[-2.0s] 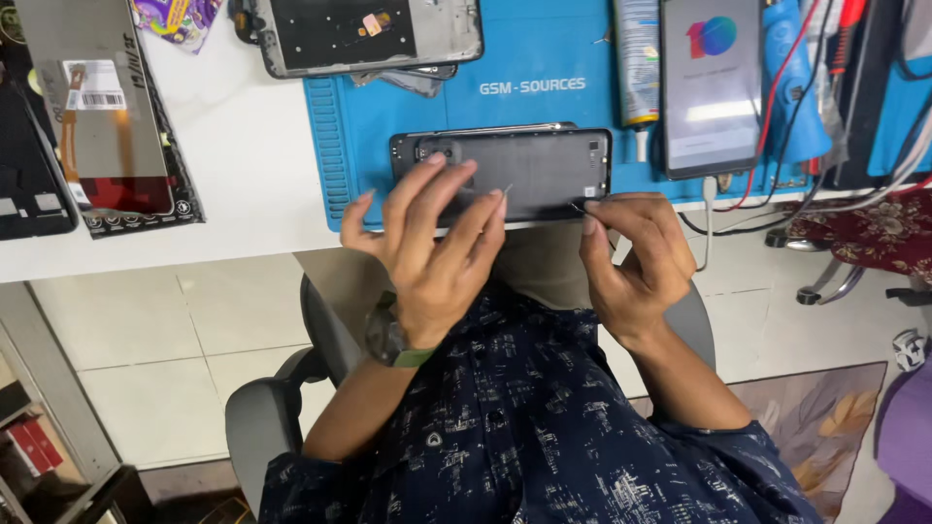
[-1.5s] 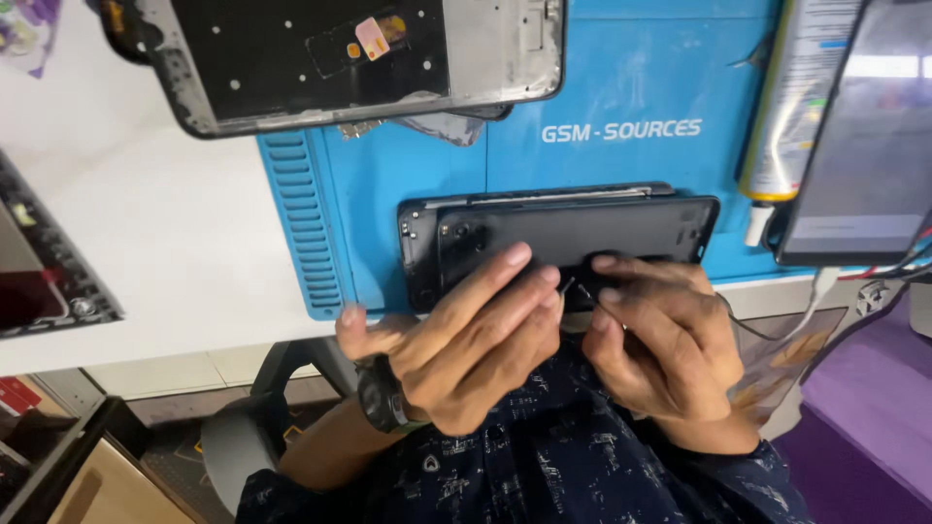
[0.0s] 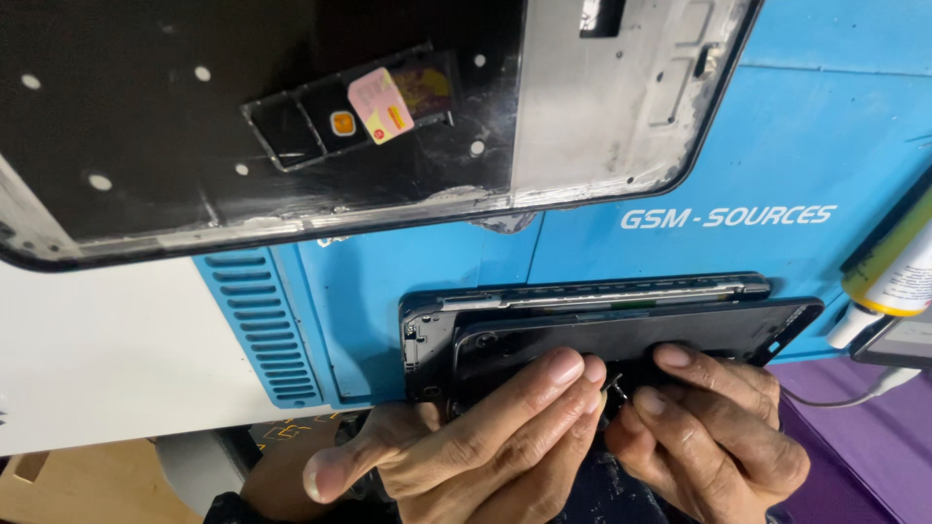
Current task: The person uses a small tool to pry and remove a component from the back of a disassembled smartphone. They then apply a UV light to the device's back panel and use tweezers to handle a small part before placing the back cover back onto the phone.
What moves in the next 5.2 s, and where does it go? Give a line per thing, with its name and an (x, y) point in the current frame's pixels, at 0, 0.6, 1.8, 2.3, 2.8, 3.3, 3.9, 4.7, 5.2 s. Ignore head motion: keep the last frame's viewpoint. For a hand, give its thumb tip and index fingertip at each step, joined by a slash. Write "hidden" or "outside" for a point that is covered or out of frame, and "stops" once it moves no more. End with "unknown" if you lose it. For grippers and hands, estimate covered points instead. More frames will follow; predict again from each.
small thin metal tool: (625, 394) (624, 396) (624, 393) (621, 397) (621, 398) (625, 399) (619, 378) (616, 365) (624, 370)
left hand: outside/(568, 387) outside/(573, 385) outside/(574, 382) outside/(583, 384) outside/(583, 381) outside/(573, 387) outside/(571, 370) (598, 421)/(601, 401) (599, 418)/(601, 419)
right hand: (627, 405)/(650, 402) (631, 404)/(652, 402) (629, 403)/(652, 402) (625, 404)/(649, 402) (626, 406)/(649, 403) (635, 411)/(658, 408) (625, 391)/(650, 385) (629, 377)/(647, 374) (639, 391)/(659, 376)

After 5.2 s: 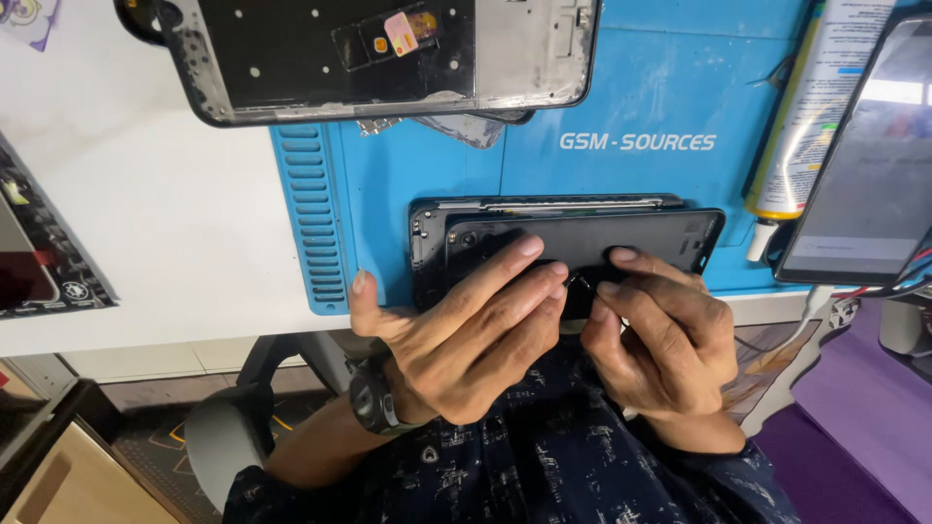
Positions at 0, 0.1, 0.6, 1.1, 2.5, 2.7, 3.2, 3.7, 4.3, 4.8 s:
small black phone side button: (572, 279) (573, 283) (572, 278) (572, 284) (572, 281) (575, 279) (575, 280) (612, 323) (656, 372) (666, 393)
small thin metal tool: (588, 287) (590, 288) (586, 293) (585, 291) (590, 289) (599, 286) (640, 308) (632, 353) (671, 367) (674, 366)
left hand: (561, 296)/(566, 305) (563, 296)/(567, 305) (562, 296)/(568, 303) (567, 291)/(564, 298) (566, 291)/(564, 299) (563, 294)/(563, 300) (572, 289)/(573, 301) (606, 333)/(611, 343) (652, 377)/(654, 388) (656, 382)/(649, 389)
right hand: (600, 301)/(615, 289) (605, 306)/(618, 292) (597, 307)/(611, 296) (595, 302)/(605, 295) (596, 301)/(610, 293) (611, 291)/(620, 290) (659, 317)/(664, 312) (654, 371)/(649, 347) (693, 386)/(692, 363) (692, 382)/(691, 355)

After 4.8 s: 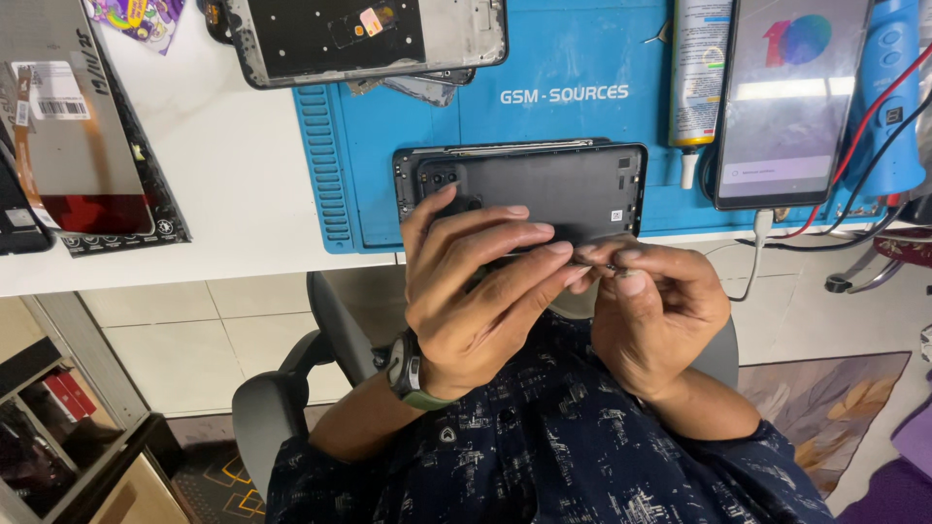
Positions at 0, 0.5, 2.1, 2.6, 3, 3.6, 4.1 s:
small black phone side button: (582, 262) (594, 266) (547, 208) stops
small thin metal tool: (613, 269) (595, 253) hidden hidden hidden (567, 229) (564, 241)
left hand: (580, 261)/(563, 252) (589, 266)/(576, 267) (537, 217)/(534, 225) (539, 213)/(531, 220) (538, 218)/(530, 224) (527, 229)/(533, 219) (530, 229)/(537, 228)
right hand: (628, 280)/(627, 260) (606, 259)/(610, 244) (680, 44)/(679, 72) unknown

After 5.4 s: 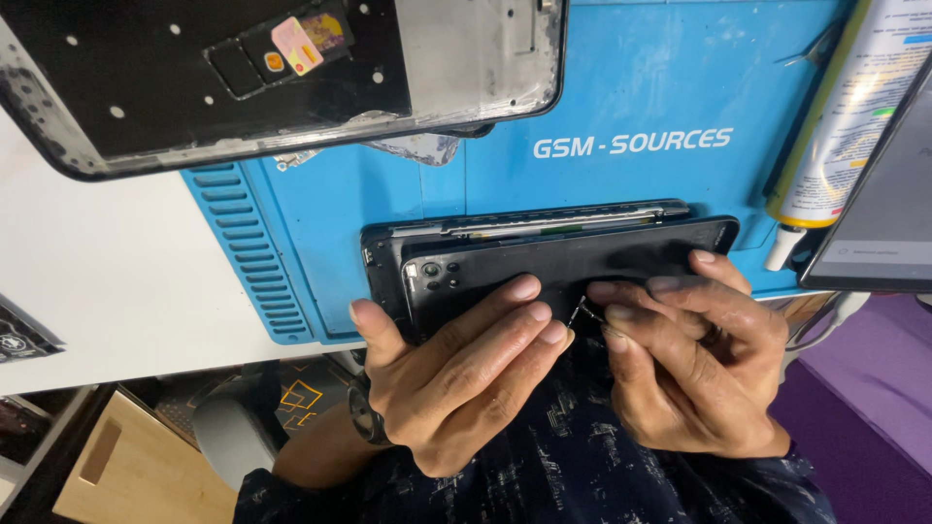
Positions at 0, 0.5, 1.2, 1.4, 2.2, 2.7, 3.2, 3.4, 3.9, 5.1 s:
black phone back cover: (566, 278) (566, 278) (566, 278) (566, 278) (566, 278) (584, 294) (600, 290) stops
small black phone side button: (577, 311) (577, 312) (576, 312) (576, 311) (577, 311) (634, 445) outside outside outside outside
small thin metal tool: (596, 316) (597, 315) (597, 312) (609, 309) (599, 314) (732, 419) outside outside outside outside
left hand: (547, 351)/(566, 334) (547, 350)/(566, 334) (548, 347)/(564, 336) (553, 341)/(564, 334) (557, 340)/(564, 334) (583, 429)/(571, 419) outside outside outside outside
right hand: (626, 322)/(623, 311) (627, 324)/(625, 308) (627, 322)/(625, 307) (639, 312)/(637, 302) (636, 320)/(635, 305) (742, 427)/(749, 408) outside outside outside outside

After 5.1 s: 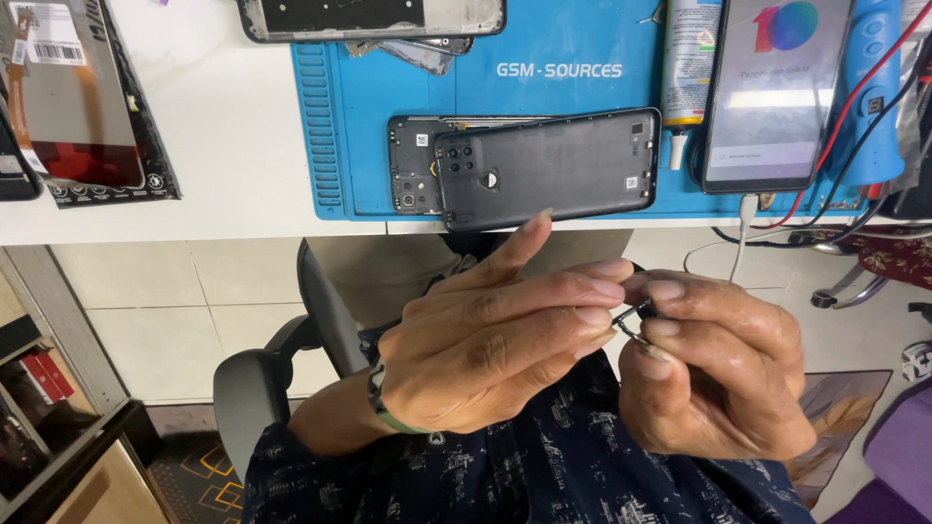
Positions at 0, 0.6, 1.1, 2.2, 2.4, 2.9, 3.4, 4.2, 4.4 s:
small black phone side button: (629, 311) (628, 306) (626, 296) (559, 222) (562, 222) (580, 258) stops
small thin metal tool: (635, 336) (634, 331) (661, 326) (611, 259) (611, 256) (618, 278) (610, 274) stops
left hand: (604, 346)/(597, 312) (608, 343)/(597, 308) (595, 331)/(590, 298) (531, 238)/(529, 215) (535, 237)/(533, 215) (574, 297)/(552, 245) (564, 291)/(553, 249) (561, 289)/(554, 256) (559, 292)/(556, 257)
right hand: (664, 347)/(665, 331) (662, 339)/(665, 323) (689, 336)/(689, 317) (631, 277)/(626, 256) (630, 270)/(630, 252) (640, 289)/(648, 278) (628, 285)/(644, 273) stops

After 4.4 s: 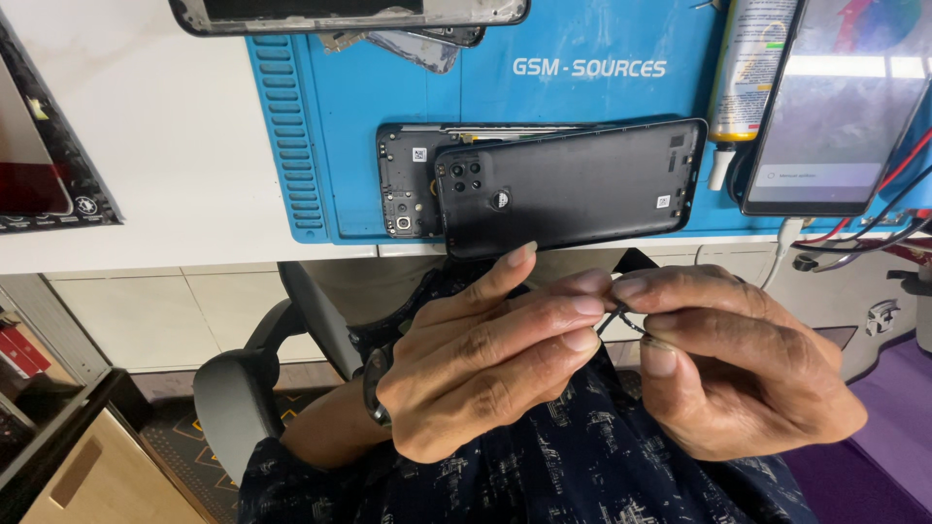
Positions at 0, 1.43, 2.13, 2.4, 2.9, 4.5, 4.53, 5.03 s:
small black phone side button: (609, 319) (598, 306) (466, 258) (432, 275) hidden (463, 164) (462, 167) (499, 203)
small thin metal tool: (638, 327) (638, 305) hidden hidden hidden hidden hidden hidden
left hand: (581, 355)/(586, 333) (587, 334)/(564, 309) (437, 286)/(433, 278) (407, 302)/(407, 301) (392, 193)/(400, 192) (436, 177)/(445, 192) (437, 179)/(447, 192) (472, 220)/(480, 210)
right hand: (654, 344)/(675, 330) (654, 322)/(654, 312) unknown

